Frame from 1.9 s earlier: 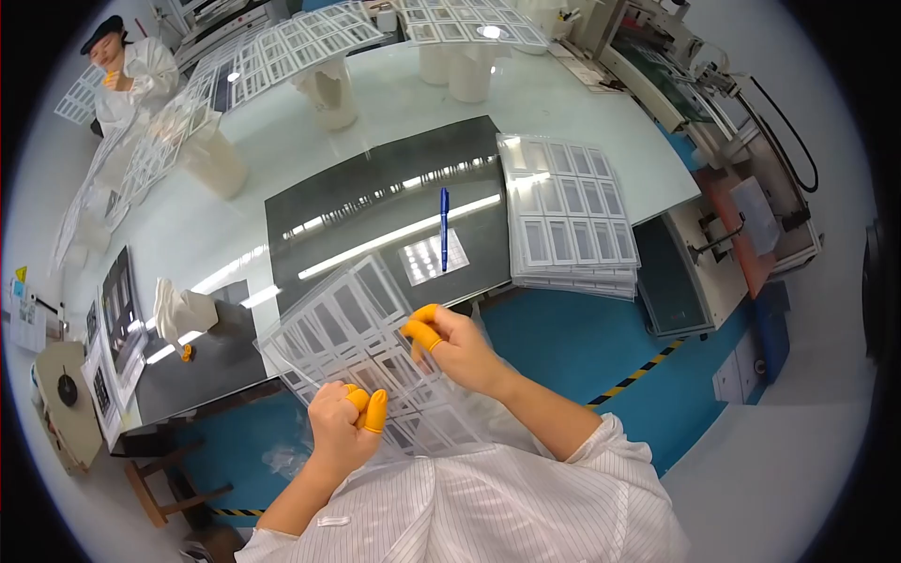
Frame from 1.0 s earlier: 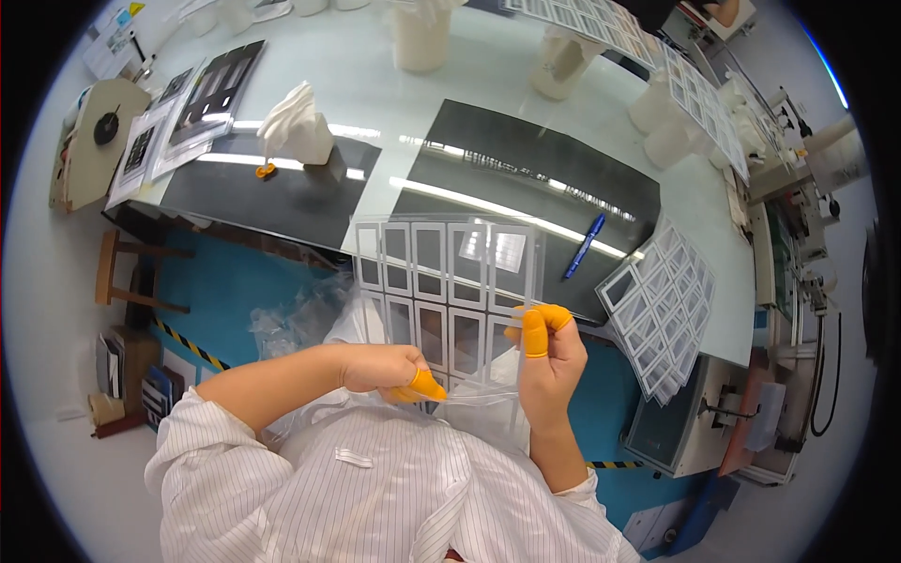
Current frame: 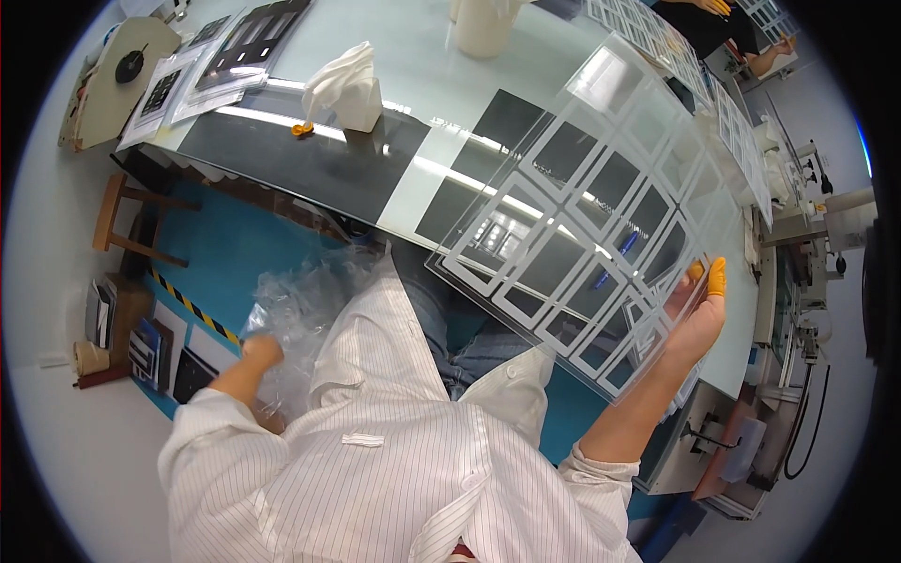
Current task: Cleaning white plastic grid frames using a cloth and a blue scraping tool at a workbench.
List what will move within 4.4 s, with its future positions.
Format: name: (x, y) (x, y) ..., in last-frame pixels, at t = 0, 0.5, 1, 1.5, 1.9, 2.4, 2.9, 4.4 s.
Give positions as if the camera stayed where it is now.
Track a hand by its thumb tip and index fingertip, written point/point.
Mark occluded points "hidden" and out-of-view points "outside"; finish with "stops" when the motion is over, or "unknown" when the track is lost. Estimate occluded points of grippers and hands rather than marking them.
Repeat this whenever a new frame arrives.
clear sheet with white grid frames: (591, 225) (575, 234) (617, 265) (717, 188) (725, 217) (672, 277) (656, 253) hidden
left hand: (276, 356)/(272, 350) (305, 409)/(309, 404) (437, 231)/(464, 232) (566, 306)/(575, 294) (627, 358)/(635, 334) unknown
right hand: (726, 266)/(709, 261) (733, 272)/(720, 267) (735, 296)/(722, 289) (718, 236)/(773, 221) (765, 252)/(790, 278) (760, 365)/(776, 382) (792, 305)/(791, 306) unknown

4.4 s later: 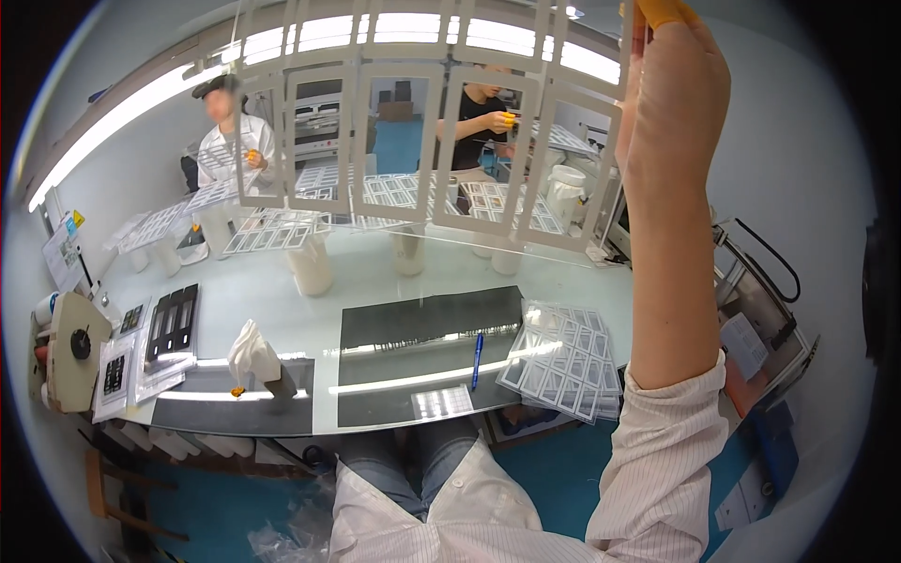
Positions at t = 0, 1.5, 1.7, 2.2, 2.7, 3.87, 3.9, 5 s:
clear sheet with white grid frames: (422, 91) (375, 139) (373, 101) (347, 97) (336, 112) (327, 145) (326, 144) (345, 155)
white cleaning cloth: (251, 352) hidden hidden (378, 284) (479, 277) (453, 292) (453, 299) (484, 397)
left hand: (324, 530)/(321, 535) (249, 352)/(248, 350) (250, 362)/(251, 353) (341, 338)/(351, 300) (436, 335)/(443, 296) (435, 358)/(433, 238) (432, 358)/(430, 239) (452, 407)/(474, 384)
right hand: outside (556, 31)/(551, 13) outside outside outside outside outside (569, 22)/(548, 27)

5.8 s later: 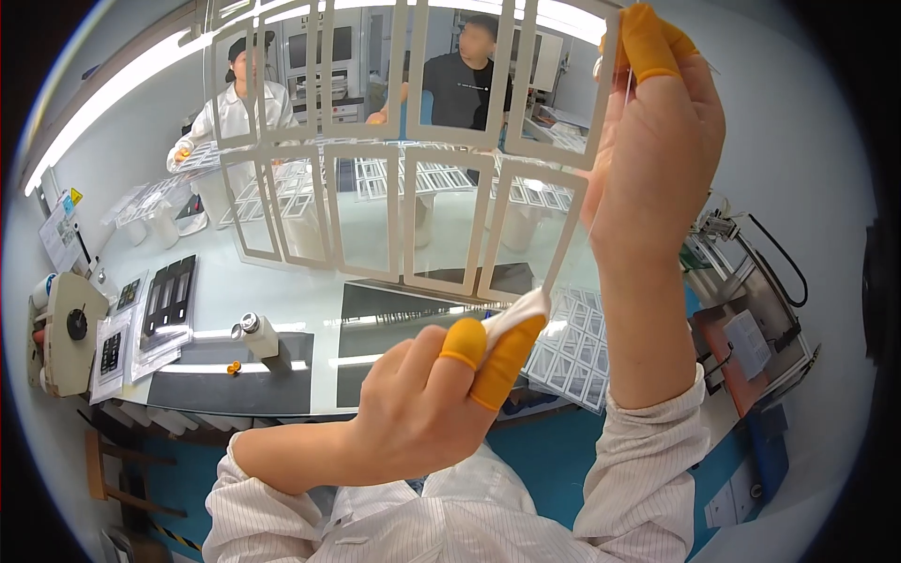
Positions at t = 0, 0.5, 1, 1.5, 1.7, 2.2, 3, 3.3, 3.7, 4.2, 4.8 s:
clear sheet with white grid frames: (394, 120) (378, 131) (372, 140) (380, 148) (405, 183) (387, 239) (455, 224) (458, 219) (441, 242) (422, 273) (456, 249)
white cleaning cloth: (515, 312) (486, 279) (530, 245) (469, 298) (308, 325) (243, 369) (265, 346) (264, 349) (247, 319) (328, 187) (172, 213)
left hand: (505, 354)/(479, 342) (458, 337)/(443, 317) (514, 310)/(481, 295) (443, 370)/(445, 325) (306, 356)/(286, 311) (224, 367)/(210, 334) (262, 377)/(249, 337) (259, 380)/(248, 337) (231, 290)/(239, 260) (279, 177)/(331, 145) (120, 233)/(110, 179)
right hand: (651, 42)/(634, 20) (614, 62)/(604, 41) (628, 92)/(612, 71) (607, 132)/(600, 105) (602, 177)/(601, 153) (572, 250)/(581, 232) (643, 214)/(633, 190) (642, 211)/(631, 186) (632, 213)/(620, 189) (609, 225)/(602, 195) (661, 239)/(651, 202)

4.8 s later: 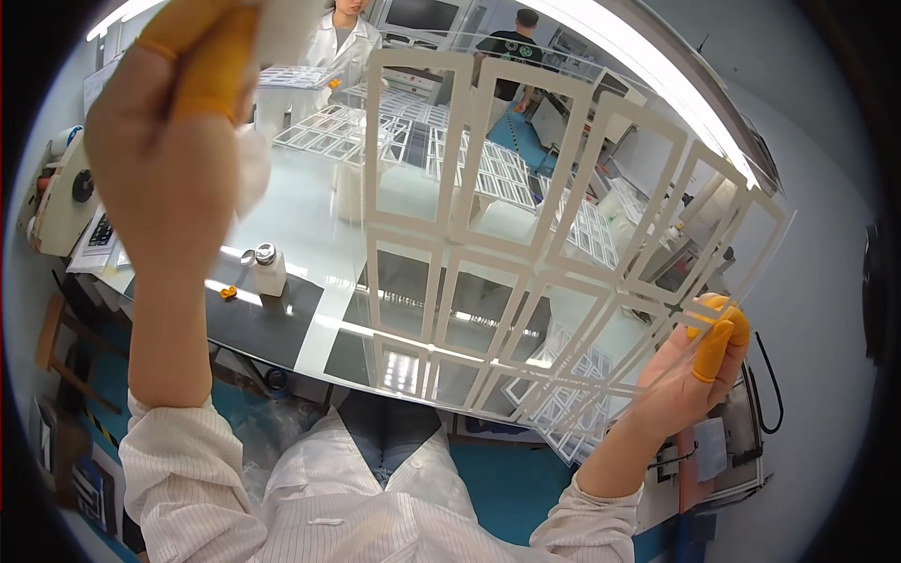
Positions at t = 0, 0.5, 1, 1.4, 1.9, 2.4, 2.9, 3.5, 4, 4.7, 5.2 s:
clear sheet with white grid frames: (542, 274) (598, 291) (603, 278) (557, 270) (556, 242) (559, 262) (563, 280) (633, 221) (662, 201) (587, 218) (478, 240)
white cleaning cloth: (268, 99) (594, 128) (567, 74) (379, 116) (629, 231) (642, 231) (526, 57) (383, 137) (461, 217) (481, 350) (412, 342)
blue marker pen: (492, 365) (492, 365) (492, 365) (492, 365) (492, 365) (492, 365) (492, 365) (492, 365) (492, 365) (492, 365) (453, 365)
left hand: (191, 91)/(211, 22) (517, 224)/(590, 151) (500, 180)/(572, 113) (314, 200)/(352, 125) (529, 296)/(610, 232) (568, 273)/(619, 229) (485, 201)/(561, 133) (345, 207)/(362, 148) (422, 276)/(428, 249) (509, 346)/(520, 314) (407, 304)/(415, 298)
right hand: (724, 343)/(727, 308) (729, 369)/(737, 333) (717, 344)/(725, 317) (722, 334)/(724, 309) (707, 348)/(714, 321) (700, 364)/(712, 335) (707, 338)/(712, 316) (795, 274)/(783, 264) (801, 260)/(789, 249) (765, 225)/(751, 220) (487, 356)/(499, 348)

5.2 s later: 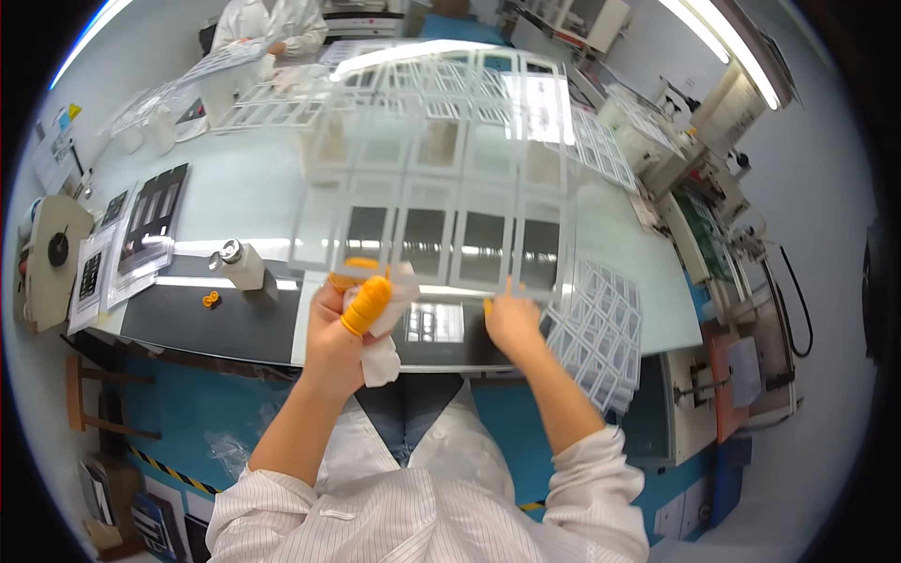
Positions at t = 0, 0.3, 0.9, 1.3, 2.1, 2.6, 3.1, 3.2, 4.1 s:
clear sheet with white grid frames: (443, 183) (417, 187) (405, 194) (423, 202) (412, 84) (389, 119) (391, 130) (407, 127) (461, 123)
white cleaning cloth: (384, 331) (386, 324) (369, 327) (368, 355) (344, 321) (340, 345) (337, 348) (340, 348) (369, 344)
blue marker pen: (454, 328) (446, 323) (421, 351) (408, 383) (623, 297) (651, 68) (634, 171) (619, 223) (683, 324)
left hand: (368, 286)/(378, 274) (372, 300)/(380, 283) (353, 302)/(366, 288) (355, 311)/(369, 304) (340, 302)/(348, 289) (331, 342)/(331, 334) (331, 344)/(334, 338) (335, 336)/(340, 330) (372, 342)/(374, 330)
right hand: (495, 305)/(507, 293) (452, 335)/(458, 322) (426, 376)/(423, 356) (412, 384)/(400, 387) (613, 353)/(649, 308) (652, 187)/(702, 154) (639, 250)/(711, 189) (630, 315)/(691, 258) (672, 374)/(665, 327)

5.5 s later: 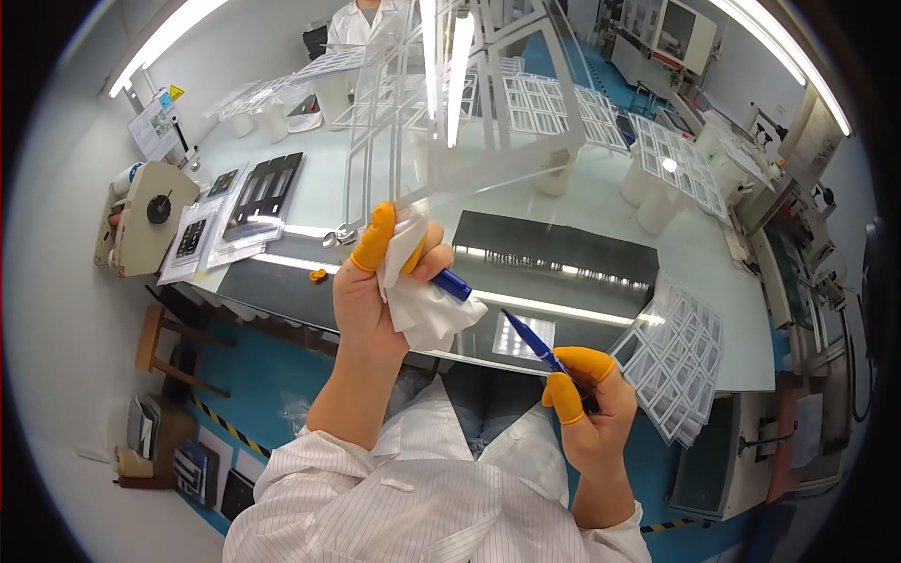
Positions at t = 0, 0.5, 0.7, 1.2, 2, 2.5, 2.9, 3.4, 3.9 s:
clear sheet with white grid frames: (450, 106) (537, 152) (566, 172) (489, 217) (570, 246) (423, 196) (379, 213) (307, 241) (307, 235)
white cleaning cloth: (425, 298) (456, 314) (471, 335) (426, 346) (494, 361) (462, 348) (370, 341) (323, 356) (322, 342)
blue marker pen: (542, 352) (517, 344) (520, 351) (576, 321) hidden hidden (564, 304) hidden hidden
left hand: (371, 208)/(392, 228) (422, 246)/(443, 257) (453, 285)/(473, 267) (413, 306)/(429, 292) (507, 375)/(500, 360) (469, 337)/(466, 332) (327, 302)/(339, 312) (276, 337)/(282, 336) (289, 322)/(294, 332)
right hand: (554, 384)/(564, 357) (528, 366)/(536, 347) (532, 351)/(519, 351) (578, 321)/(586, 310) (580, 310)/(597, 316) (498, 259)/(540, 260) (596, 223)/(604, 229) (447, 134)/(441, 138) (446, 115)/(448, 122)

